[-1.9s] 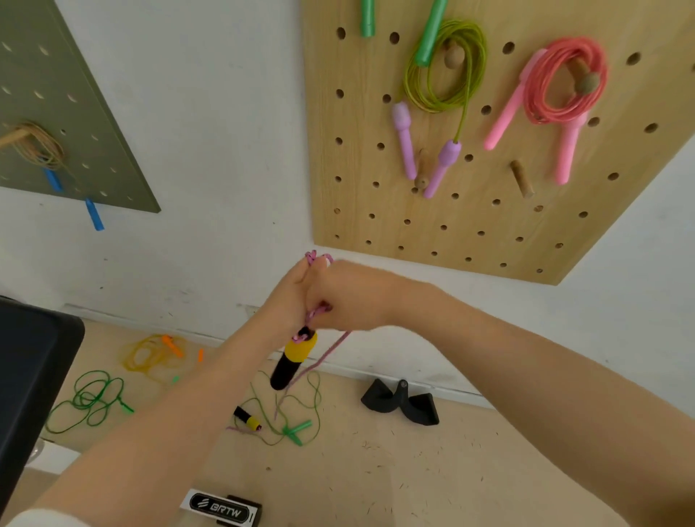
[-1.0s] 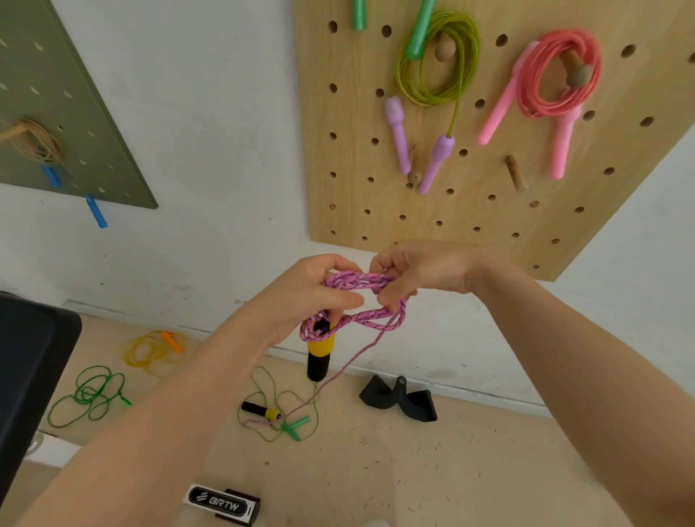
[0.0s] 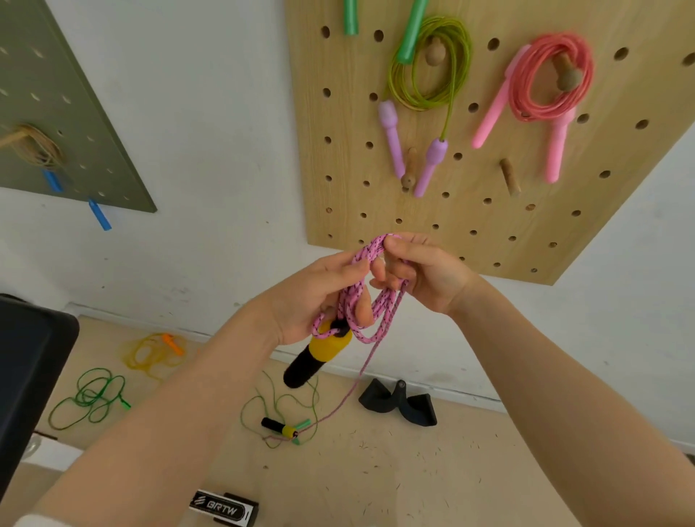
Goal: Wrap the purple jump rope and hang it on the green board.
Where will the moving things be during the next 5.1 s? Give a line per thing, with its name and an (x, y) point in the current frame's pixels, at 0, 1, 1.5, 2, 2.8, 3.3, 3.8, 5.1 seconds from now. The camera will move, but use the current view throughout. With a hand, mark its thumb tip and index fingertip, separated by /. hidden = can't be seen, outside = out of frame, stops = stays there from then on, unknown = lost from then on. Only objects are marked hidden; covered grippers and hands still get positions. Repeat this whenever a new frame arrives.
purple jump rope with yellow-black handles: (358, 296) (250, 292) (259, 339) (339, 304) (431, 368) (373, 336) (458, 437) (473, 393)
left hand: (369, 262)/(385, 276) (232, 232)/(245, 227) (279, 296)/(309, 294) (316, 242)/(370, 243) (438, 287)/(436, 356) (346, 276)/(377, 303) (460, 362)/(474, 424) (487, 355)/(539, 357)
right hand: (381, 244)/(379, 258) (323, 323)/(309, 330) (272, 301)/(276, 307) (362, 304)/(360, 332) (431, 301)/(427, 290) (451, 390)/(443, 415) (465, 386)/(472, 373) (465, 337)/(458, 359)

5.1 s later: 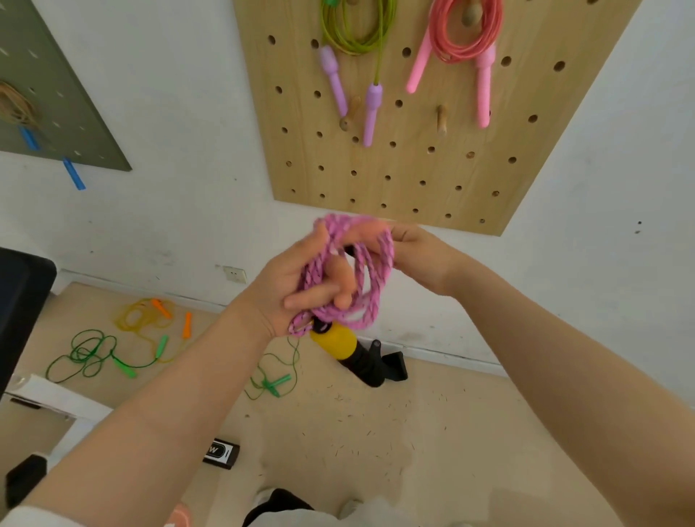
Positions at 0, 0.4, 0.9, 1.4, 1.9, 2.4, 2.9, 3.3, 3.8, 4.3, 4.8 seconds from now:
purple jump rope with yellow-black handles: (353, 277) (315, 275) (344, 276) (368, 276) (327, 281) (288, 295) (247, 301) (197, 282) (165, 263) (174, 256) (161, 233)
left hand: (337, 225)/(391, 234) (300, 219)/(332, 215) (329, 226)/(326, 267) (361, 250)/(359, 268) (318, 252)/(318, 260) (277, 261)/(276, 276) (245, 274)/(255, 290) (207, 255)/(219, 268) (188, 219)/(200, 240) (175, 208)/(198, 218) (134, 187)/(176, 202)
right hand: (360, 241)/(359, 263) (346, 252)/(325, 254) (343, 291)/(358, 289) (381, 268)/(405, 270) (397, 298)/(409, 298) (348, 308)/(352, 316) (297, 191)/(293, 203) (237, 190)/(237, 190) (168, 240)/(168, 228) (174, 232)/(193, 211) (184, 224)/(154, 223)

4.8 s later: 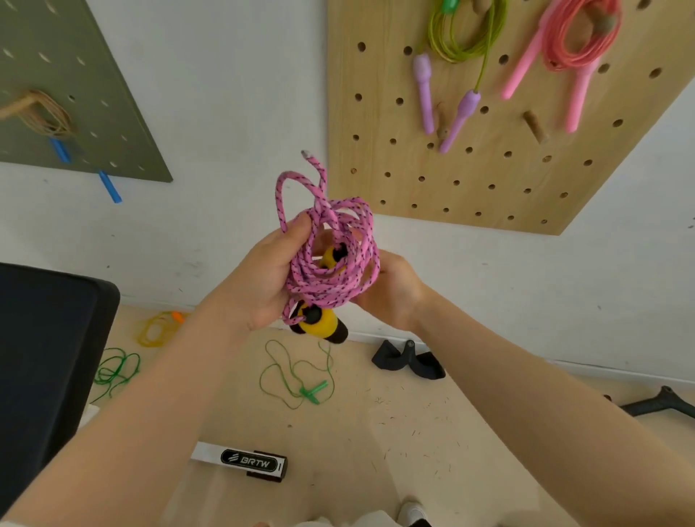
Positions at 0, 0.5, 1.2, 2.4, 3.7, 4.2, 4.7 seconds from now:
purple jump rope with yellow-black handles: (331, 259) (283, 267) (215, 189) outside outside outside outside
left hand: (317, 213)/(351, 226) (270, 234)/(289, 225) (220, 190)/(221, 182) outside outside outside (25, 142)/(28, 138)
right hand: (345, 248)/(316, 248) (373, 278)/(378, 265) (227, 202)/(220, 194) outside outside outside (33, 129)/(42, 137)

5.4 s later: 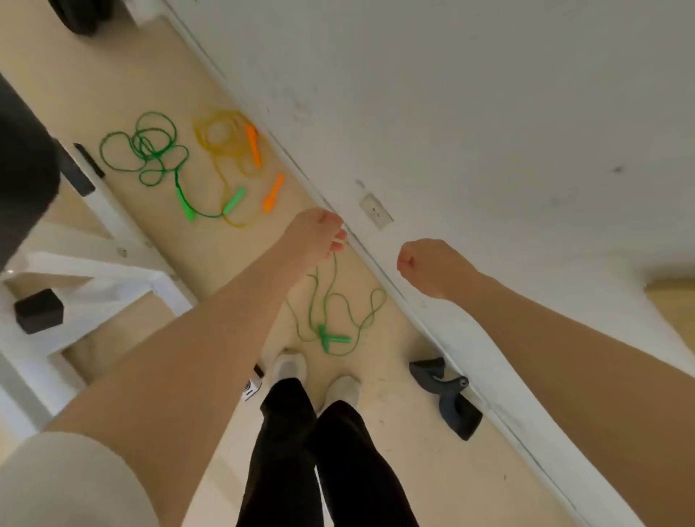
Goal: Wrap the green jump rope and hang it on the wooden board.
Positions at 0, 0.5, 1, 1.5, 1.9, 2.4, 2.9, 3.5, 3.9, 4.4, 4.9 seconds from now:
green jump rope with green handles: (331, 315) (331, 315) (317, 305) (346, 277) (601, 243) hidden hidden hidden hidden hidden hidden
left hand: (337, 220)/(344, 224) (308, 308)/(310, 310) (301, 314)/(307, 312) (340, 261)/(339, 264) (430, 184)/(408, 187) outside outside unknown
right hand: (406, 254)/(404, 265) (343, 326)/(342, 326) (323, 322)/(324, 323) (336, 256)/(341, 277) (468, 275)/(461, 279) outside unknown

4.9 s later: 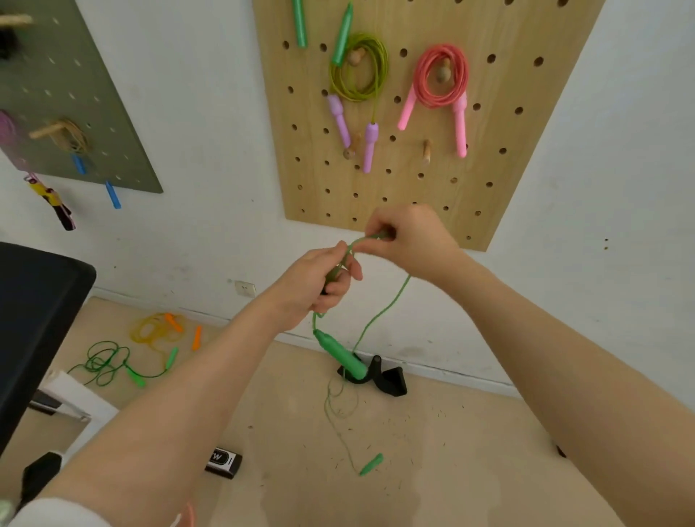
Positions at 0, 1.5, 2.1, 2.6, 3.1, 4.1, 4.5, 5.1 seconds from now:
green jump rope with green handles: (339, 283) (326, 231) (404, 258) (384, 280) (384, 242) (325, 260) (346, 247) (279, 246)
left hand: (342, 242)/(357, 274) (318, 197)/(322, 182) (397, 226)/(424, 229) (375, 241)/(402, 275) (387, 200)/(403, 206) (308, 217)/(327, 229) (341, 190)/(376, 249) (283, 212)/(314, 257)
right hand: (349, 244)/(369, 243) (363, 308)/(352, 302) (408, 250)/(409, 270) (401, 266)/(400, 276) (403, 294)/(392, 305) (360, 299)/(348, 304) (354, 220)/(357, 225) (310, 247)/(303, 256)

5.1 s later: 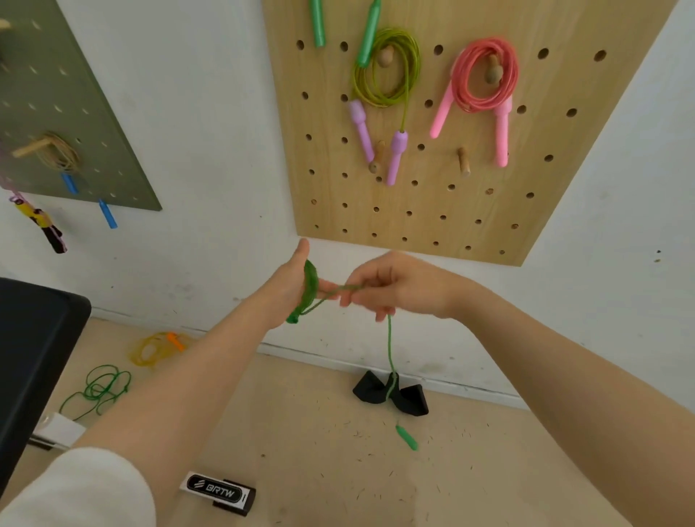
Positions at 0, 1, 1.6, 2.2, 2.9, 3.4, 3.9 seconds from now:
green jump rope with green handles: (309, 289) (332, 283) (301, 275) (304, 252) (289, 272) (314, 248) (291, 280)
left hand: (309, 242)/(347, 295) (324, 222)/(360, 287) (294, 226)/(318, 252) (292, 196)/(319, 215) (308, 220)/(297, 279) (320, 237)/(324, 237) (308, 257)/(317, 266)
right hand: (352, 295)/(343, 306) (335, 231)/(339, 240) (337, 282)/(330, 295) (343, 288)/(327, 295) (298, 293)/(270, 237) (324, 243)/(321, 241) (300, 238)/(274, 247)

